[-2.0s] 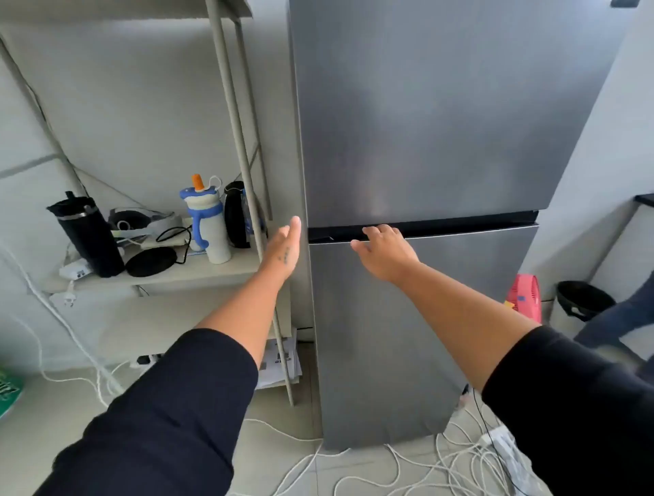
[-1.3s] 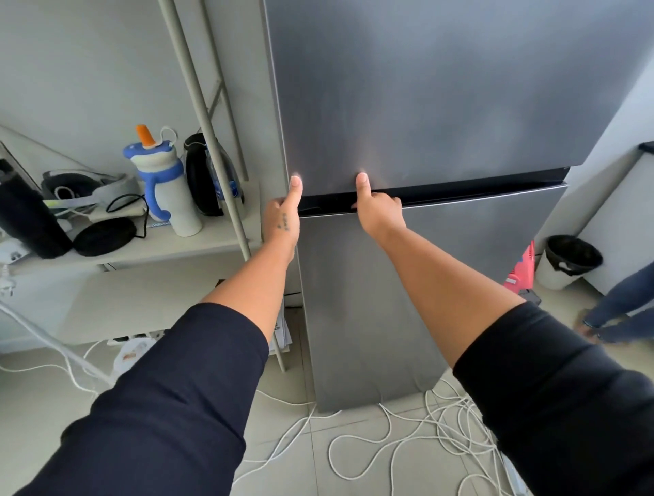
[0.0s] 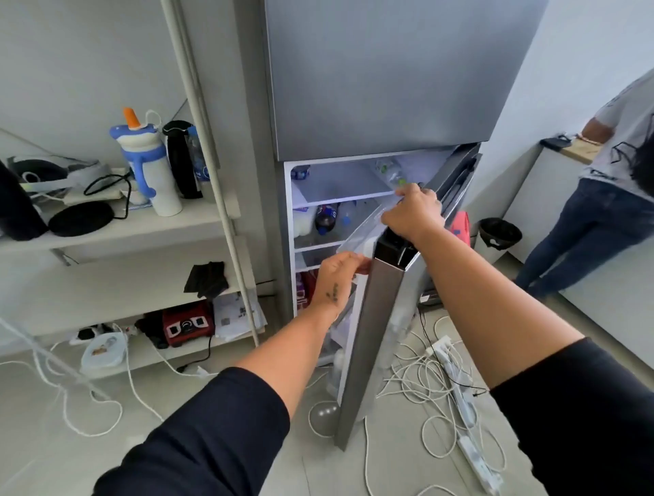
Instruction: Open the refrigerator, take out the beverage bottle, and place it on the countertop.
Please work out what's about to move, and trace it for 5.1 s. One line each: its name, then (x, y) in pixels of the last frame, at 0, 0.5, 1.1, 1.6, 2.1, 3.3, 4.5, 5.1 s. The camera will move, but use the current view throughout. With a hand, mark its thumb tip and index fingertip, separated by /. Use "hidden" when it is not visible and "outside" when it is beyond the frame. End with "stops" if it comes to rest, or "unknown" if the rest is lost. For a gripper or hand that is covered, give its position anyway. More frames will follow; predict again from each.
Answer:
gray lower refrigerator door: (404, 297) (497, 327) (533, 297) (513, 286) stops
Pepsi bottle: (326, 217) (326, 217) (326, 217) (326, 217) (326, 217) (327, 225) (347, 275) (532, 386)
clear water bottle with blue cap and label: (348, 212) (348, 212) (348, 212) (348, 212) (348, 212) (348, 212) (408, 279) (621, 475)
left hand: (359, 257)/(370, 266) (440, 323)/(443, 321) (393, 283)/(389, 289) (336, 244)/(337, 249) (321, 231)/(314, 230) (329, 239)/(318, 244) (365, 251)/(352, 247) (575, 364)/(545, 342)
right hand: (388, 212)/(400, 191) (540, 259)/(544, 253) (625, 240)/(651, 223) (464, 203)/(465, 200) (358, 231)/(356, 233) (356, 243)/(357, 231) (406, 248)/(417, 250) outside

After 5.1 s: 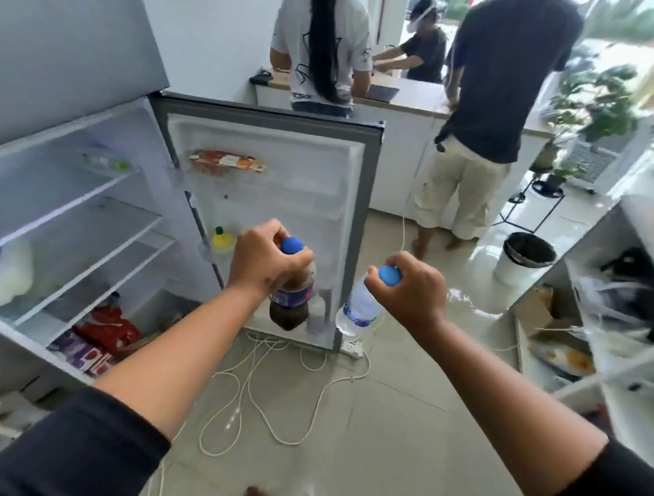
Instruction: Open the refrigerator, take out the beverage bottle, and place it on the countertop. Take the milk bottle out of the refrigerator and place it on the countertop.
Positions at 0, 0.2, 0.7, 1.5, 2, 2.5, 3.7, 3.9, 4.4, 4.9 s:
Pepsi bottle: (291, 289) (430, 342) outside hidden hidden hidden hidden hidden hidden hidden
clear water bottle with blue cap and label: (363, 305) (558, 409) outside hidden outside stops
white plastic milk jug: (12, 271) (12, 271) (12, 271) (12, 271) (12, 271) (12, 271) hidden hidden (30, 272) (33, 272)
left hand: (308, 252)/(286, 248) (456, 288)/(427, 280) outside unknown
right hand: (373, 269)/(388, 272) (546, 341)/(563, 350) outside unknown

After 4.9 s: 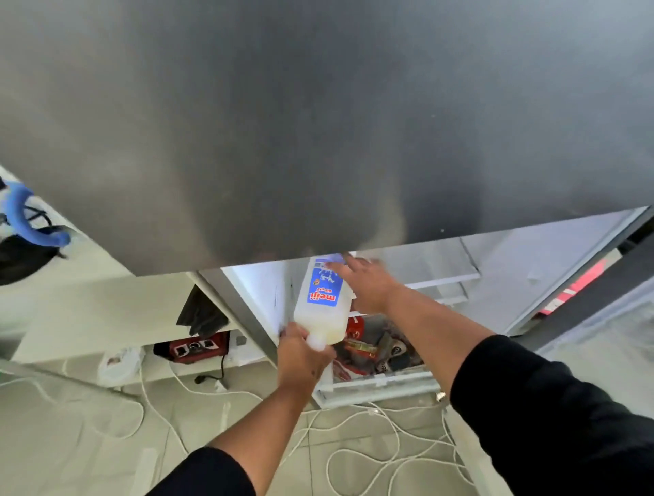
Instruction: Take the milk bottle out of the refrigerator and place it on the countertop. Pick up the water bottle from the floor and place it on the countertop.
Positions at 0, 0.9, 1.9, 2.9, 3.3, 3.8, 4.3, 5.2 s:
white plastic milk jug: (324, 297) (313, 414) outside hidden hidden hidden hidden hidden
left hand: (331, 350)/(309, 337) (296, 402)/(317, 364) outside unknown
right hand: (354, 301)/(329, 261) (330, 435)/(329, 362) outside unknown

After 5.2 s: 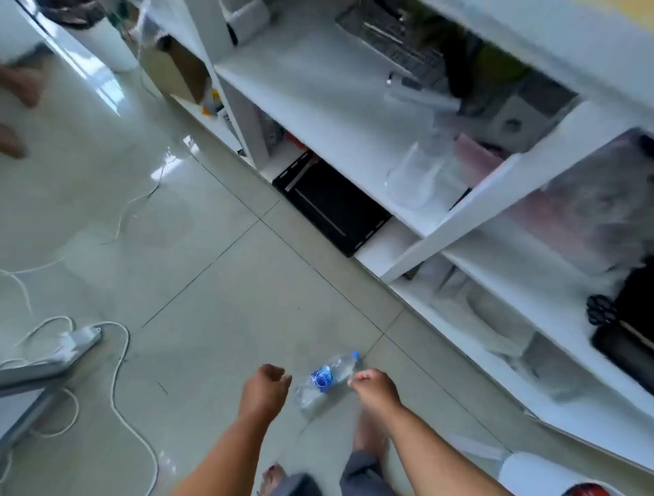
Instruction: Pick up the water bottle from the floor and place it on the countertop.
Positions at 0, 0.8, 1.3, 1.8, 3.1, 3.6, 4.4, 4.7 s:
clear water bottle with blue cap and label: (326, 379) (316, 371) (351, 354) hidden hidden hidden hidden outside
left hand: (289, 376)/(284, 373) (283, 382)/(290, 383) (258, 272)/(253, 267) outside (637, 115)/(555, 72) (260, 265)/(232, 210) outside outside
right hand: (349, 381)/(348, 383) (318, 352)/(342, 345) (336, 331)/(401, 294) unknown

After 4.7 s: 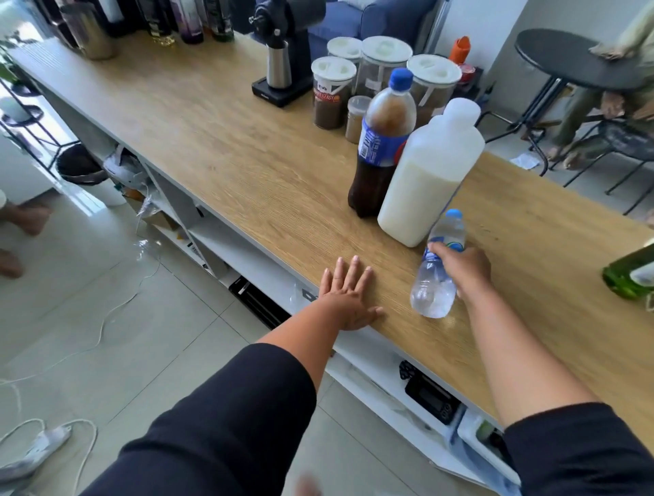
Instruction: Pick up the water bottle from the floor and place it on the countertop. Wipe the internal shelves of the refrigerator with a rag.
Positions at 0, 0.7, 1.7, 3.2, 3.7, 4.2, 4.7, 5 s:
left hand: (382, 308)/(368, 265) (379, 307)/(365, 264) outside unknown
right hand: (429, 242)/(440, 255) (452, 235)/(456, 247) outside unknown

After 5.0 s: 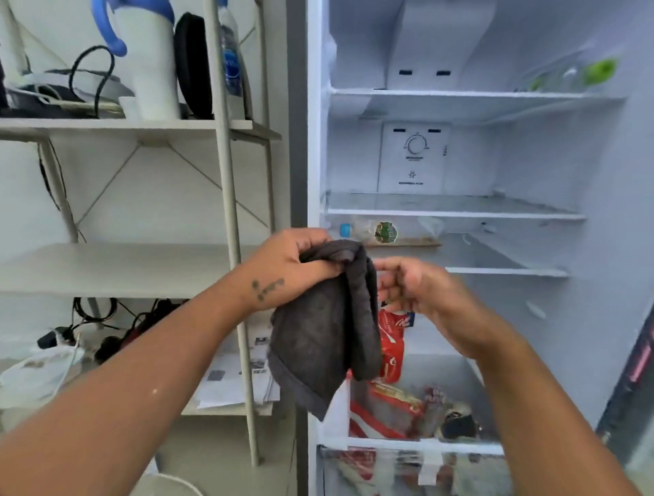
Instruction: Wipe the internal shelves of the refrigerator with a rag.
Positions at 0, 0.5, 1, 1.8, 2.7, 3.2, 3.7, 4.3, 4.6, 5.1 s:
dark gray rag: (325, 322) (432, 266) (427, 219) (432, 208) (494, 210) (514, 231) (485, 206) (517, 222) (547, 263) (540, 228)
left hand: (343, 262)/(341, 267) (418, 211)/(420, 211) (401, 183)/(390, 188) (402, 208)/(391, 207) (404, 202)/(390, 203) (494, 219)/(463, 201) (476, 240)/(450, 188) (480, 237)/(447, 190) stops
right hand: (396, 270)/(364, 266) (461, 228)/(452, 227) (442, 184)/(447, 174) (428, 191)/(435, 189) (508, 199)/(513, 200) (524, 203)/(532, 210) (485, 197)/(495, 194) (532, 206)/(535, 204) (567, 223)/(559, 234) (573, 203)/(569, 205)

